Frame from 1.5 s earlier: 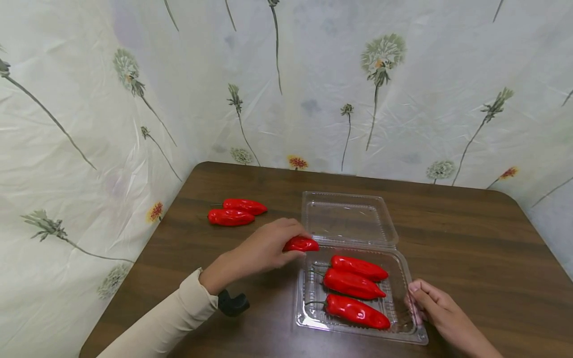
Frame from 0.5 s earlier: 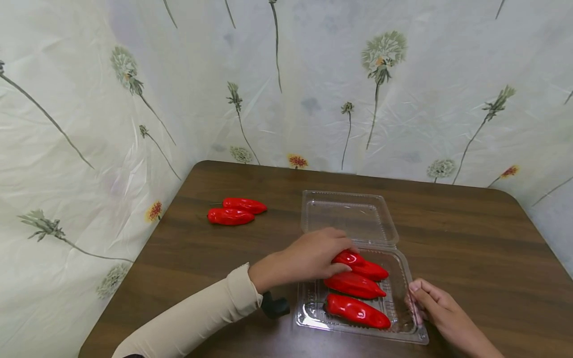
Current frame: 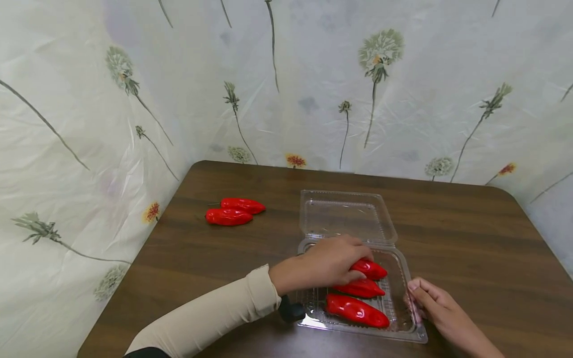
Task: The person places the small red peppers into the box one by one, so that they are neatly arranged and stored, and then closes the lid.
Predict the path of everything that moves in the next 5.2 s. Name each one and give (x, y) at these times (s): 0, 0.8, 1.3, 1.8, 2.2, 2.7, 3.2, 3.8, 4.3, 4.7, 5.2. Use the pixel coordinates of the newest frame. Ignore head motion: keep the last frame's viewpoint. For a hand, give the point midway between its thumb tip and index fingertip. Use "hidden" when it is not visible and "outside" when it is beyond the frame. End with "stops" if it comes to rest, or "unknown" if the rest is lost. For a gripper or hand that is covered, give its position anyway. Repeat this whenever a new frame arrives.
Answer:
left hand: (375, 267) (381, 268) (382, 270) (382, 271) (379, 268) (373, 263) (349, 245) (312, 232) (280, 225) (264, 219) (256, 219)

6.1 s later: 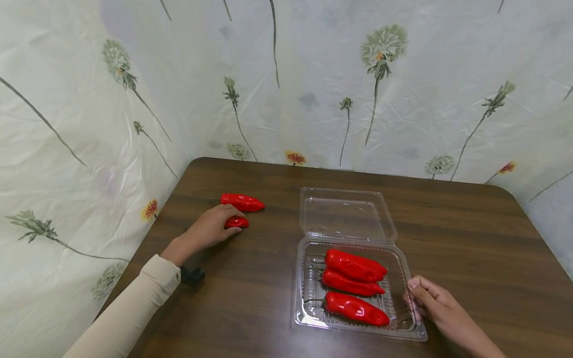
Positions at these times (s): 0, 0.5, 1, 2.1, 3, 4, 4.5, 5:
small red pepper: (227, 221) (231, 223) (242, 224) (273, 232) (306, 255) (360, 289) (369, 291) (367, 293)
left hand: (255, 223) (259, 224) (269, 226) (299, 234) (331, 255) (384, 291) (391, 293) (386, 293)

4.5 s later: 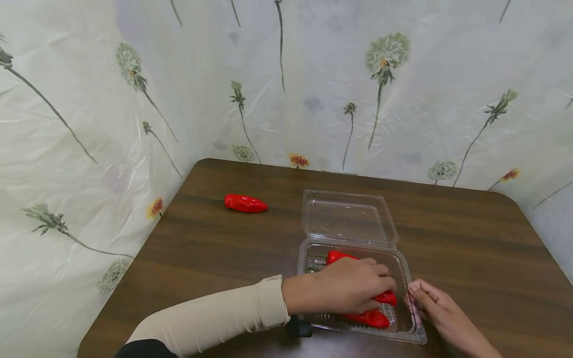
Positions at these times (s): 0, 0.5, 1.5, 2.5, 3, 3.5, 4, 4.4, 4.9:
left hand: (392, 295) (387, 295) (386, 296) (353, 259) (317, 232) (289, 214) (272, 205) (267, 204) (267, 205)

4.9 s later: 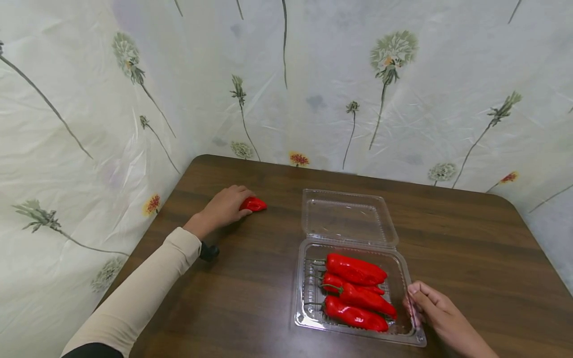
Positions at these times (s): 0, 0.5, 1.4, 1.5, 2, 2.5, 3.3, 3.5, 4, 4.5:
small red pepper: (245, 203) (246, 205) (260, 209) (263, 209) (283, 217) (302, 230) (344, 273) (357, 289) (371, 313) (374, 321)
left hand: (266, 204) (267, 206) (279, 210) (281, 211) (301, 217) (319, 230) (360, 270) (372, 285) (389, 311) (394, 321)

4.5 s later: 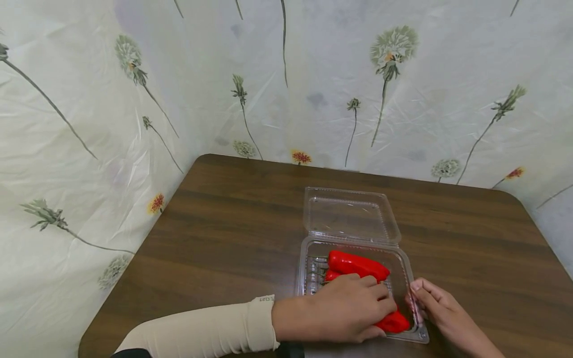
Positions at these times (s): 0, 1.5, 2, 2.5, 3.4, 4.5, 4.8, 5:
clear plastic box's hinged lid: (350, 214) (350, 214) (350, 214) (350, 214) (351, 215) (353, 205) (357, 202) (360, 203)
left hand: (395, 318) (391, 308) (362, 255) (332, 214) (316, 209) stops

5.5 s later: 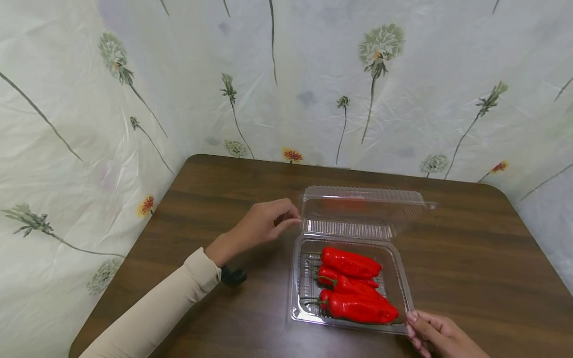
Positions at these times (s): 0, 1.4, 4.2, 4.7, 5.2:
clear plastic box's hinged lid: (361, 211) (357, 277) (351, 279) stops
left hand: (308, 221) (304, 254) (307, 311) (297, 299) (292, 243)

